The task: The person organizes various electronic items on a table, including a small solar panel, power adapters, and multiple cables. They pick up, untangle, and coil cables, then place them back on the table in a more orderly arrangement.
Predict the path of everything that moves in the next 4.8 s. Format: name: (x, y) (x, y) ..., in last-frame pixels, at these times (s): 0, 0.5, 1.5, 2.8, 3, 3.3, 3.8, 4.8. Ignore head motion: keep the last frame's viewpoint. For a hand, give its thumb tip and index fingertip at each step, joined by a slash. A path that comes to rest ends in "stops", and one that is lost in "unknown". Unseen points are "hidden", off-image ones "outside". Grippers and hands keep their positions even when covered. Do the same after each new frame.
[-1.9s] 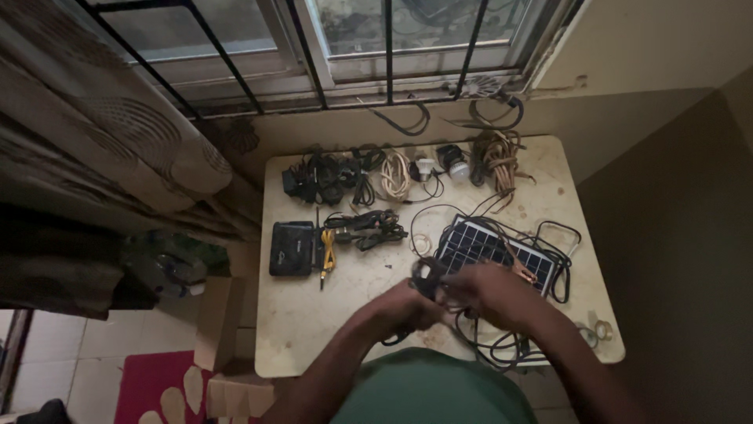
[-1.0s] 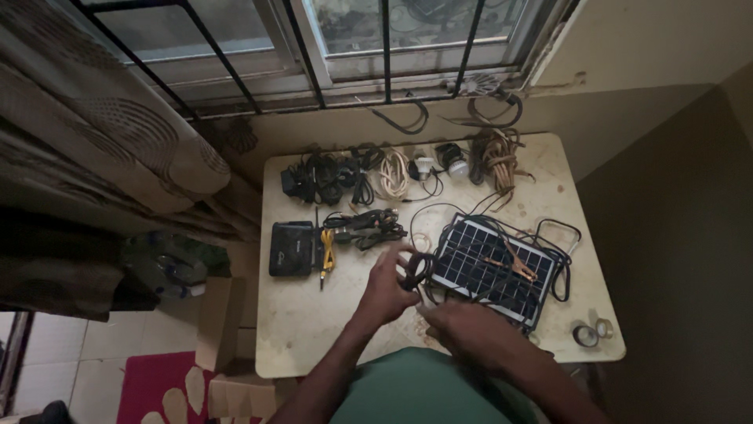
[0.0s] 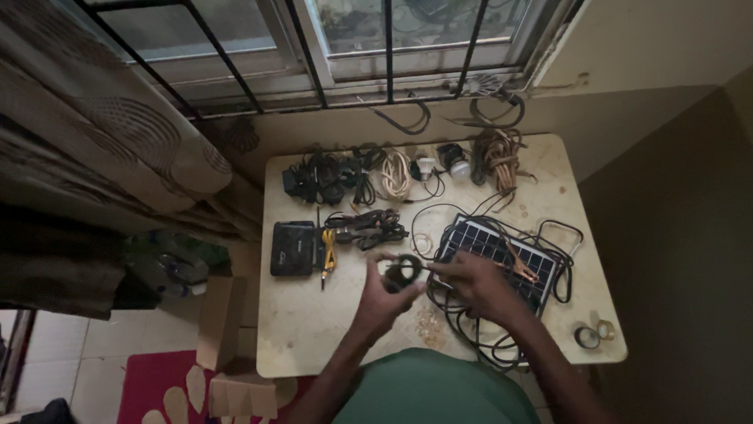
short black power cable: (402, 272) (410, 275) (427, 274) (423, 272) (420, 265) (425, 253) (386, 261) (373, 275)
left hand: (423, 285)/(402, 258) (430, 277)/(427, 281) (441, 297)/(436, 273) (438, 283)/(422, 276) (429, 283)/(420, 277) (437, 264)/(419, 258) (383, 281)/(377, 240) (353, 278)/(363, 264)
right hand: (443, 285)/(430, 271) (474, 251)/(464, 246) (450, 274)/(442, 262) (430, 278)/(432, 270) (419, 287)/(423, 280) (438, 266)/(438, 262) (427, 258)/(424, 251) (390, 278)/(390, 266)

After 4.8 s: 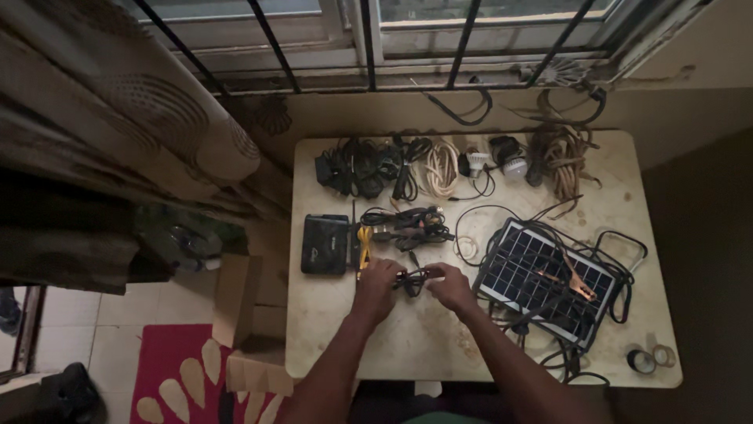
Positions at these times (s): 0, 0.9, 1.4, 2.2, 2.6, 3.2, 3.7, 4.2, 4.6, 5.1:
short black power cable: (411, 279) (420, 268) (400, 266) stops
black cable with copper clamp: (568, 286) (568, 286) (568, 286) (528, 261) (575, 245) (676, 229) outside (732, 154) outside (654, 165)
left hand: (392, 285)/(405, 271) (413, 280)/(410, 259) (475, 300)/(472, 240) (524, 288)/(543, 262) (647, 263)/(684, 248) (553, 252)/(571, 244) (517, 259)/(516, 252) outside outside outside
right hand: (428, 283)/(428, 269) (444, 281)/(447, 258) (483, 282)/(508, 245) (524, 277)/(560, 246) (568, 257)/(575, 250) outside outside (728, 273)/(745, 265) (611, 273)/(576, 260) (659, 287)/(654, 330)

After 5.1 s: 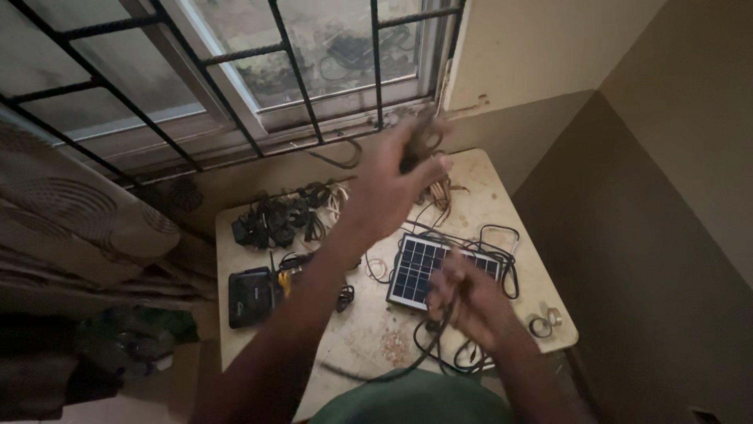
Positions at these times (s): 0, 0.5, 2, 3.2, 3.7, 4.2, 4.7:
black cable with copper clamp: (429, 171) (449, 234) (464, 216) (406, 267) (400, 282) (430, 257) (421, 286)
left hand: (449, 157)/(445, 123) (451, 222)/(447, 233) (378, 257)/(381, 223) (391, 254)/(411, 227) (410, 271)/(430, 271) (395, 281)/(387, 267) (414, 276)/(421, 283)
right hand: (460, 250)/(461, 280) (455, 243)/(452, 263) (561, 233)/(536, 226) (418, 295)/(411, 280) (443, 265)/(425, 248) (537, 218)/(523, 235) (436, 283)/(438, 285)

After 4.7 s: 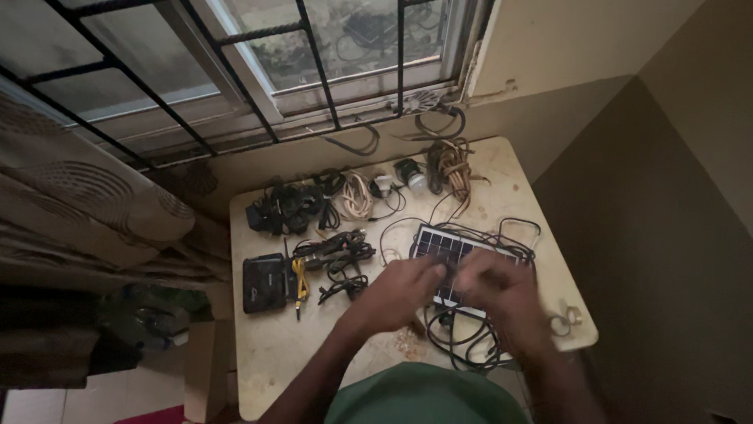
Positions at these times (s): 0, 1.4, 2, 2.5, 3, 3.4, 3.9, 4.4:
black cable with copper clamp: (445, 283) (447, 280) (449, 262) (460, 276) (492, 253) (485, 248) (465, 241) (476, 263)
left hand: (437, 271)/(443, 278) (432, 277)/(435, 297) (416, 274)/(424, 266) (378, 275)/(389, 268) (439, 303)/(407, 247) (466, 269)/(468, 261) (471, 272)/(458, 249) (468, 296)/(470, 275)
right hand: (461, 280)/(463, 282) (471, 284)/(471, 235) (475, 256)/(479, 250) (492, 256)/(491, 260) (538, 253)/(532, 252) (511, 264)/(516, 266) (492, 267)/(493, 265) (488, 256)/(489, 256)

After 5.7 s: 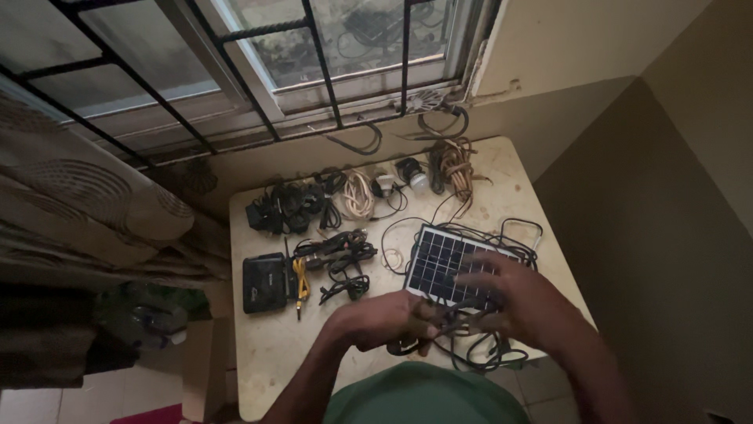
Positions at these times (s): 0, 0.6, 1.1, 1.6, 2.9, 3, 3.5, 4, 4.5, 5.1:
black cable with copper clamp: (441, 319) (432, 320) (443, 315) (452, 287) (453, 288) (457, 287) (467, 266) (462, 268) (389, 229) (418, 253)
left hand: (432, 332)/(433, 341) (415, 335)/(437, 328) (439, 333)/(449, 320) (416, 290)/(428, 313) (447, 304)/(440, 294) (450, 315)/(438, 287) (466, 297)/(468, 229) (466, 275)/(461, 247) (351, 161)/(370, 191) (423, 184)/(423, 219)
right hand: (470, 330)/(455, 277) (452, 328)/(455, 316) (462, 326)/(467, 319) (499, 277)/(492, 274) (487, 253)/(466, 237) (491, 252)/(474, 238) (492, 248)/(471, 231) (482, 245)/(470, 220) (444, 309)/(430, 320) (477, 349)/(458, 329)

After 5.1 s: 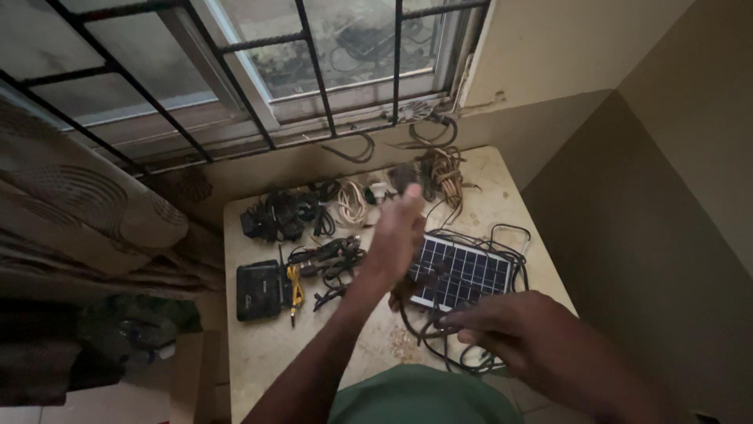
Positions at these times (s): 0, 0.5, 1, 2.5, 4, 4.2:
black cable with copper clamp: (409, 253) (451, 281) (433, 277) (400, 258) (427, 268) (429, 276)
left hand: (414, 189)/(414, 222) (459, 227)/(467, 274) (462, 267)/(459, 300) (387, 206)/(407, 230) (443, 230)/(449, 250) (432, 226)/(455, 251)
right hand: (467, 342)/(448, 324) (461, 267)/(466, 247) (501, 275)/(512, 262) (463, 288)/(456, 289) (435, 305)/(430, 295) (423, 300)/(442, 278)

